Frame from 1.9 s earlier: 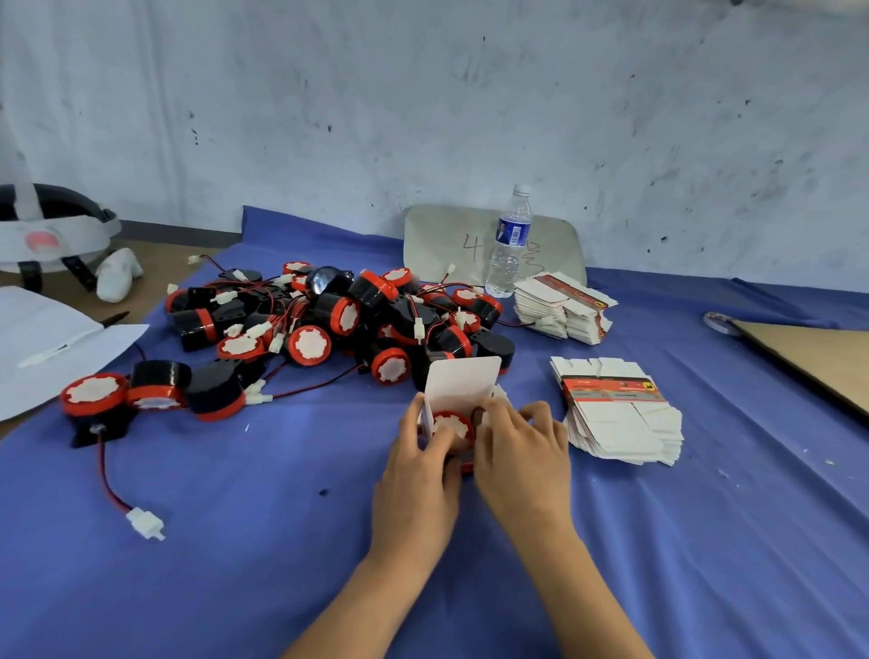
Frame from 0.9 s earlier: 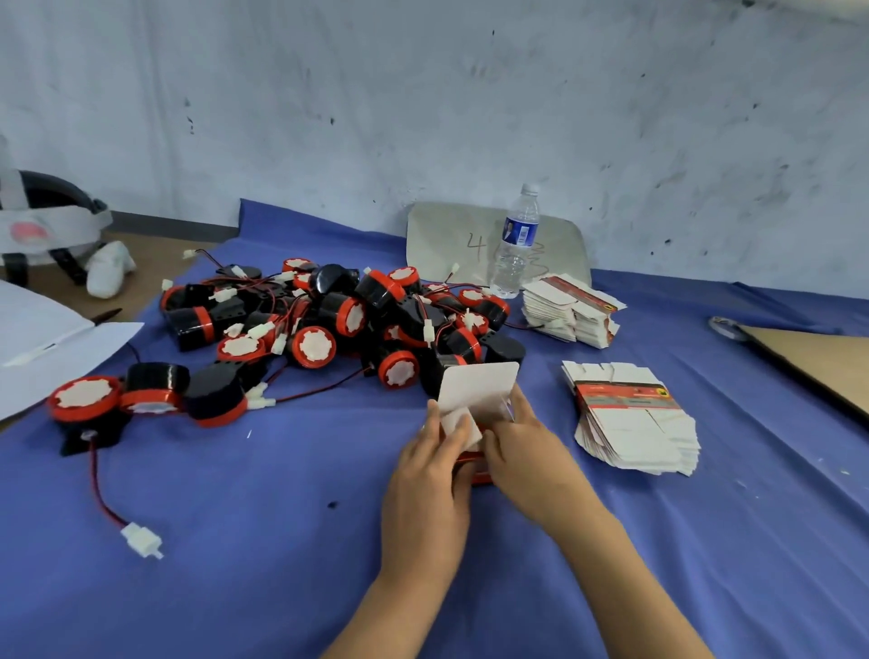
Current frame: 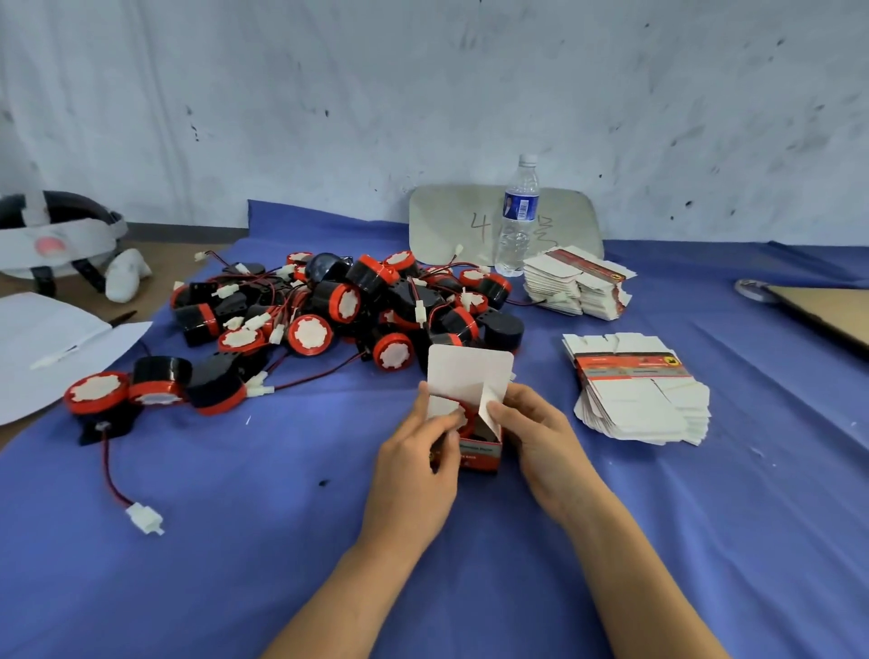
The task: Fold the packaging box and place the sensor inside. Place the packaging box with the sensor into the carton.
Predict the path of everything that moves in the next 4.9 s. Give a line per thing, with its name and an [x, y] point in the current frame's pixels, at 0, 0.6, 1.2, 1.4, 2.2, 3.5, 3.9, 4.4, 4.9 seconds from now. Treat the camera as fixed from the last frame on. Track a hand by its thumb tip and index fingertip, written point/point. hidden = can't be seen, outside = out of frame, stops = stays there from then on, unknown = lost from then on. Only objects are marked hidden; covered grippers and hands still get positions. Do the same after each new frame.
red and white packaging box: [468, 419] [469, 421] [471, 430] [482, 434] [465, 439] [466, 427] [482, 453] hidden hidden
left hand: [451, 431]/[466, 406] [474, 443]/[483, 437] [486, 455]/[485, 435] [507, 480]/[494, 460] [466, 444]/[449, 412] [440, 447]/[453, 399] [459, 484]/[455, 400] [428, 462]/[444, 418] [430, 466]/[454, 441]
right hand: [486, 408]/[477, 389] [480, 406]/[476, 394] [486, 400]/[467, 396] [492, 380]/[492, 408] [468, 436]/[456, 411] [481, 466]/[464, 396] [470, 491]/[486, 441] unknown

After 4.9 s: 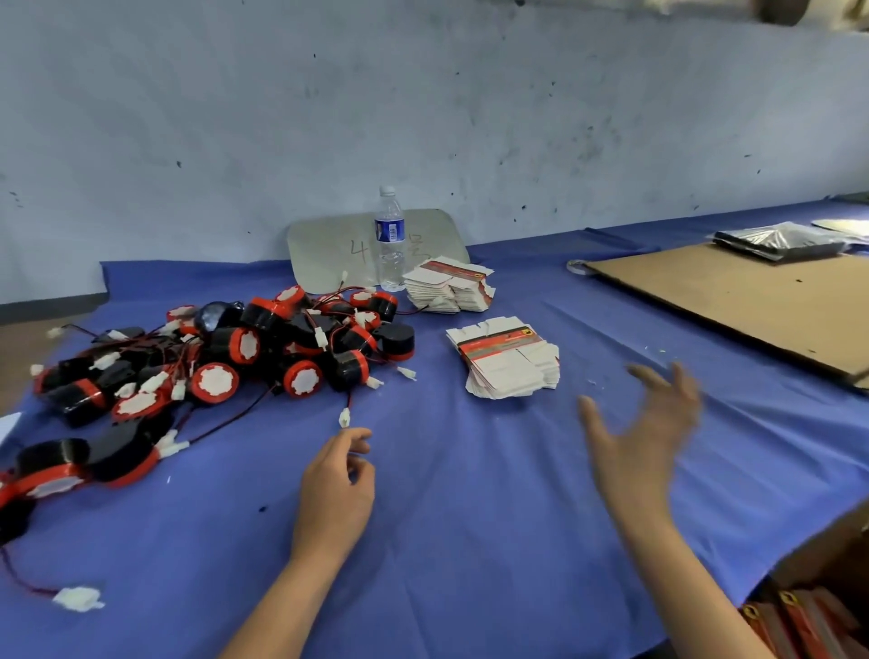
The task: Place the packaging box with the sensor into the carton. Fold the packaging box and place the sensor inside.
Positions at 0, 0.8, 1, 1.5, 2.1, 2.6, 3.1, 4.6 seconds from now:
red and white packaging box: [502, 353] [497, 355] [498, 357] [492, 308] [372, 411] [366, 426] [359, 444] [371, 449]
left hand: [358, 464]/[374, 437] [362, 464]/[381, 446] [367, 465]/[387, 447] [368, 467]/[389, 447] [361, 449]/[307, 378] [393, 445]/[296, 374] [365, 454]/[319, 383] [359, 436]/[333, 389]
right hand: [588, 394]/[629, 368] [470, 372]/[488, 354] [475, 370]/[487, 378] [523, 340]/[512, 304] [408, 381]/[404, 357] [385, 417]/[367, 403] [344, 440]/[346, 369] [355, 419]/[350, 425]

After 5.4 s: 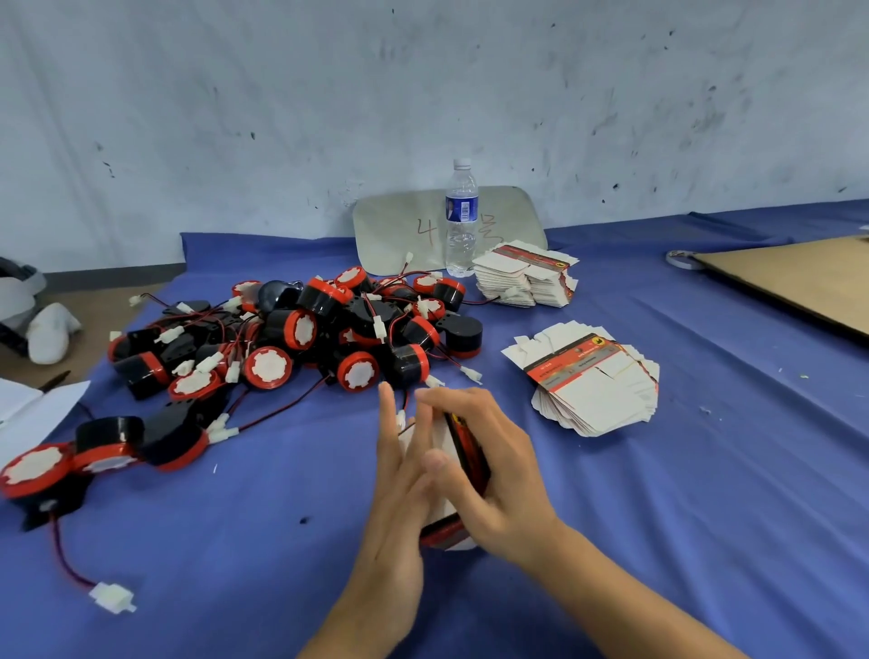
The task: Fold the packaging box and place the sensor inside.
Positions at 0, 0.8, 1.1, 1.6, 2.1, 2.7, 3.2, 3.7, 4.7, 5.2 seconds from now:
red and white packaging box: [448, 476] [427, 468] [428, 455] [402, 429] [401, 430] [427, 443] [429, 458] [422, 439] [426, 442] [432, 443]
round red and black sensor: [407, 364] [407, 364] [407, 364] [407, 364] [404, 360] [466, 297] [434, 421] [414, 459] [428, 454] [436, 455]
left hand: [459, 466]/[431, 387] [440, 486]/[445, 413] [420, 463]/[422, 390] [431, 493]/[419, 381] [420, 480]/[442, 420] [467, 488]/[357, 375] [464, 488]/[369, 384] [449, 481]/[380, 390] [456, 480]/[373, 383] [462, 483]/[370, 384]
right hand: [430, 436]/[421, 387] [431, 448]/[432, 384] [441, 429]/[441, 367] [433, 373]/[439, 341] [411, 371]/[407, 335] [454, 303]/[466, 290] [410, 444]/[426, 376] [417, 459]/[421, 462] [450, 424]/[446, 400] [467, 429]/[451, 442]

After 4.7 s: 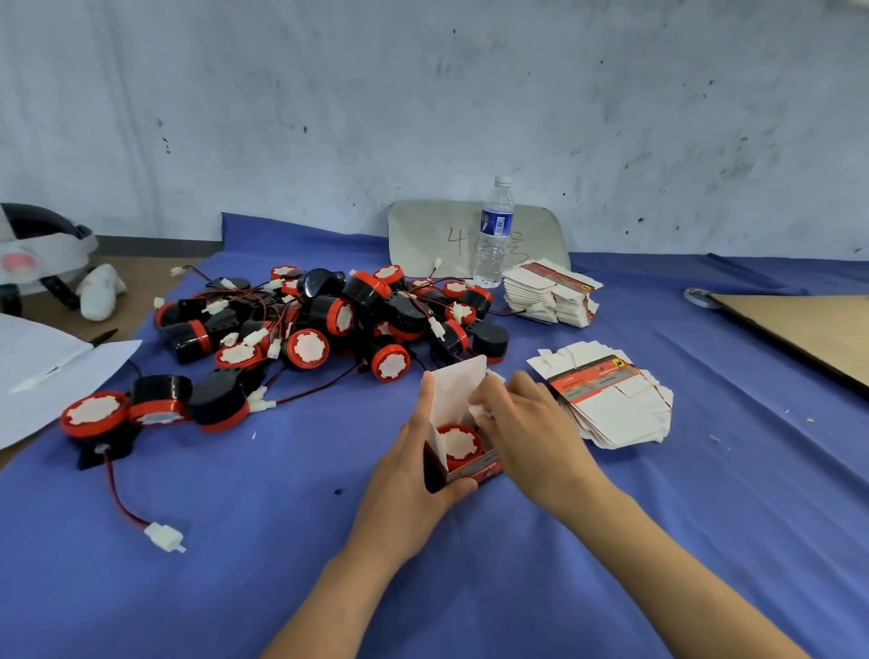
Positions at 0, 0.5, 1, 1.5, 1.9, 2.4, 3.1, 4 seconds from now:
red and white packaging box: [462, 432] [463, 435] [464, 438] [467, 448] [476, 460] [480, 451] [477, 462] [471, 455]
round red and black sensor: [459, 444] [459, 448] [469, 446] [469, 460] [481, 463] hidden hidden hidden
left hand: [483, 472]/[421, 372] [490, 474]/[420, 372] [446, 433]/[456, 389] [441, 440]/[444, 368] [444, 443]/[463, 387] [501, 476]/[499, 463] [465, 465]/[452, 460] [424, 461]/[447, 445]
right hand: [481, 419]/[481, 397] [494, 427]/[476, 438] [494, 411]/[481, 367] [484, 438]/[473, 394] [479, 427]/[469, 434] [485, 438]/[468, 419] [480, 455]/[471, 430] [480, 483]/[456, 440]

